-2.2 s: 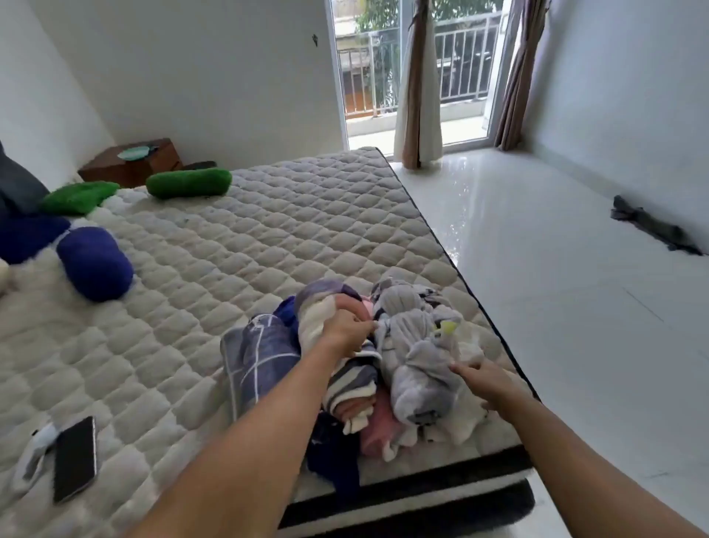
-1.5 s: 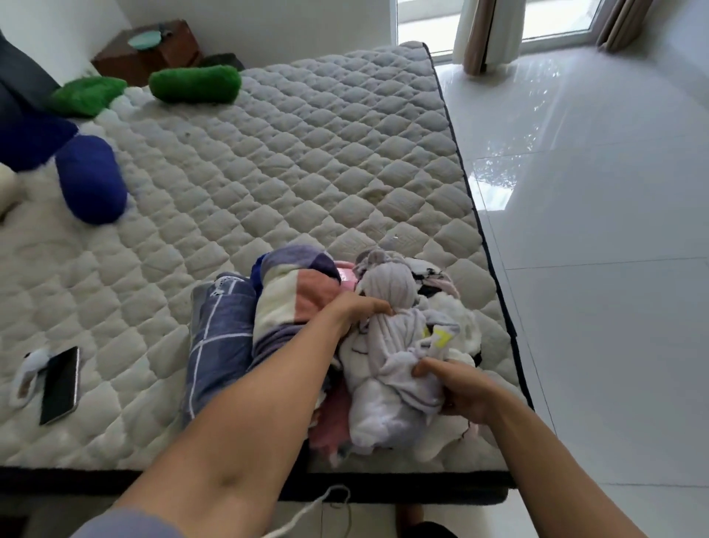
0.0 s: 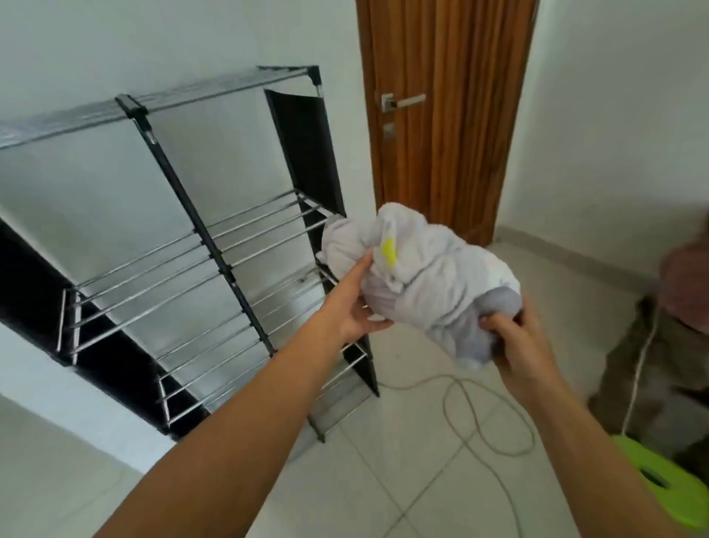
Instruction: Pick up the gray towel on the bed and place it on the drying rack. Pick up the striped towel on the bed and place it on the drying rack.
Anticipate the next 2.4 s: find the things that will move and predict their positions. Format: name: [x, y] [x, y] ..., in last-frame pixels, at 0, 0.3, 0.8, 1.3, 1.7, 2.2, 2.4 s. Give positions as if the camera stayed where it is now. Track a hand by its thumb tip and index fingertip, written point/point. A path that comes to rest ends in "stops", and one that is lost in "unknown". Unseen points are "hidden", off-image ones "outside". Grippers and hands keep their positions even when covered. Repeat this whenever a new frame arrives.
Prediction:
light gray rolled towel: [421, 277] [354, 215] [286, 172] [283, 183] [288, 181] hidden hidden
left hand: [377, 252]/[381, 272] [311, 194]/[323, 212] [268, 160]/[282, 169] [256, 168]/[254, 163] [434, 228]/[435, 232] outside unknown
right hand: [473, 309]/[476, 299] [387, 243]/[404, 211] [305, 198]/[314, 165] [309, 216]/[307, 185] [447, 306]/[470, 288] outside unknown

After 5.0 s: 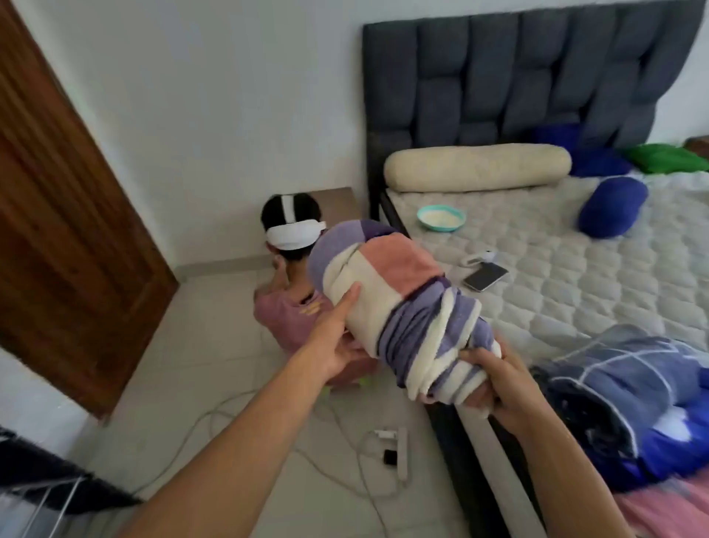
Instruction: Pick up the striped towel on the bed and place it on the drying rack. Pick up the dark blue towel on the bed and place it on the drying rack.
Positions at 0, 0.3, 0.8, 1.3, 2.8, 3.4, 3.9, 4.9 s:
striped rolled towel: [401, 311] [135, 355] outside outside hidden hidden hidden hidden
dark blue towel with white lines: [620, 388] [620, 388] [620, 388] [620, 388] [620, 388] [620, 388] [615, 397] [645, 392]
left hand: [360, 284]/[363, 296] [75, 339]/[108, 346] outside outside [251, 368]/[253, 366] [614, 441]/[606, 436] [653, 364]/[613, 333] [670, 383]/[665, 376]
right hand: [460, 355]/[455, 332] [199, 380]/[198, 348] outside outside [317, 414]/[313, 412] outside [630, 410]/[612, 422] [692, 446]/[704, 451]

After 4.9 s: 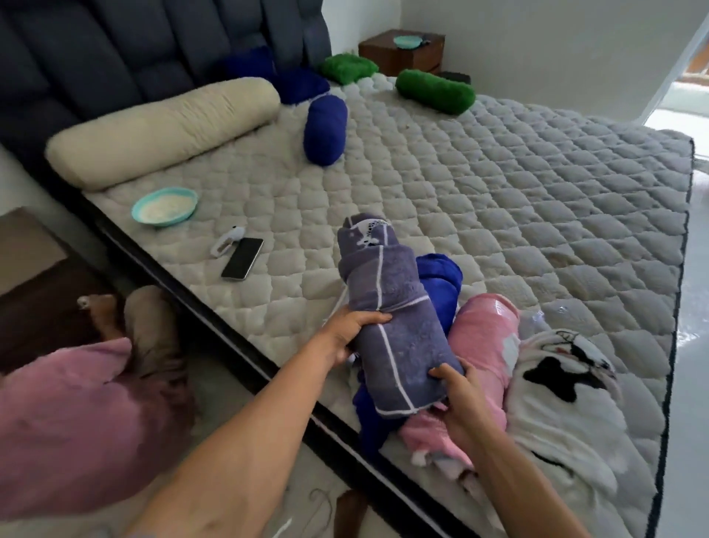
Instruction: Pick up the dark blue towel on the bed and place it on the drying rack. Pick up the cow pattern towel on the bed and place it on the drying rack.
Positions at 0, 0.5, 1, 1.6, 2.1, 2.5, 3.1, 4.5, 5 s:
dark blue towel with white lines: [393, 316] [219, 495] hidden hidden hidden hidden hidden hidden hidden
left hand: [394, 322]/[392, 311] outside/[199, 526] unknown
right hand: [426, 370]/[438, 355] [321, 531]/[302, 493] unknown

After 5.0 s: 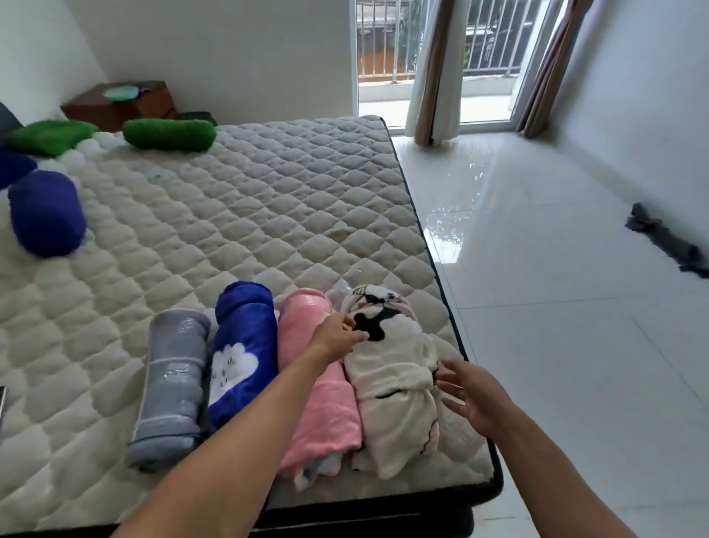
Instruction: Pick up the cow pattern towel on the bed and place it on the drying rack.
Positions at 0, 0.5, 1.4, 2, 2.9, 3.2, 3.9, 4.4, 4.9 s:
cow pattern towel: [391, 377] [385, 372] [408, 389] outside hidden hidden hidden hidden hidden
left hand: [368, 334]/[357, 327] [391, 311]/[350, 292] [380, 333]/[352, 331] outside unknown
right hand: [439, 362]/[433, 366] [412, 383]/[409, 405] [450, 382]/[440, 383] outside unknown

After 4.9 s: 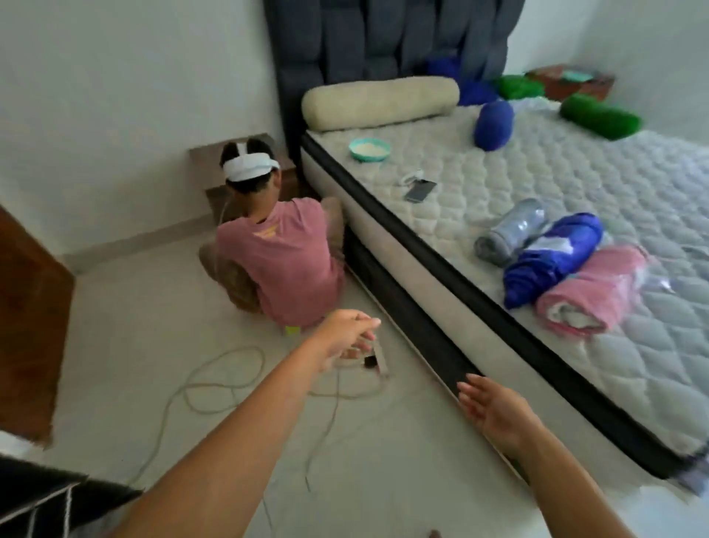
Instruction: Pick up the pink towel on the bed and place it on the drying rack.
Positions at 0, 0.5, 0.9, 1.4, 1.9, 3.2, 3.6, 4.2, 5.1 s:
pink rolled towel: [595, 291] [595, 291] [595, 291] [606, 292] [618, 291] [332, 314] [150, 430] outside outside
left hand: [377, 325]/[373, 329] [569, 290]/[568, 295] [588, 274]/[581, 275] [623, 261]/[608, 260] [652, 260]/[613, 277] [282, 311]/[288, 318] unknown
right hand: [469, 383]/[461, 382] [638, 353]/[631, 349] [612, 312]/[601, 321] [628, 297]/[616, 318] [635, 315]/[649, 331] [391, 309]/[385, 277] [202, 413]/[198, 355] [61, 414]/[48, 376] outside

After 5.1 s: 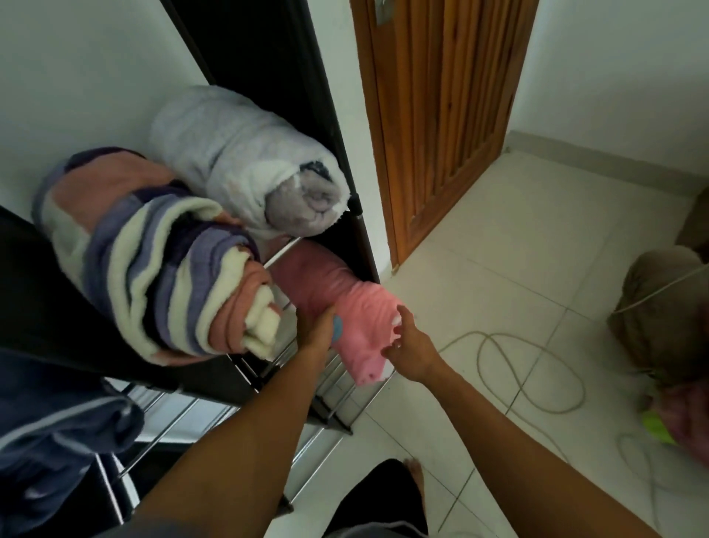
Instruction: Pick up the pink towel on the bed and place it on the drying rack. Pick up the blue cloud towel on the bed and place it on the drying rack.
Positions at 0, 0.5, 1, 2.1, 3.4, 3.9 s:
pink rolled towel: [341, 305] [358, 341] hidden hidden hidden hidden
left hand: [338, 305]/[317, 305] [559, 457]/[543, 445] outside unknown
right hand: [384, 346]/[400, 303] outside/[654, 524] unknown

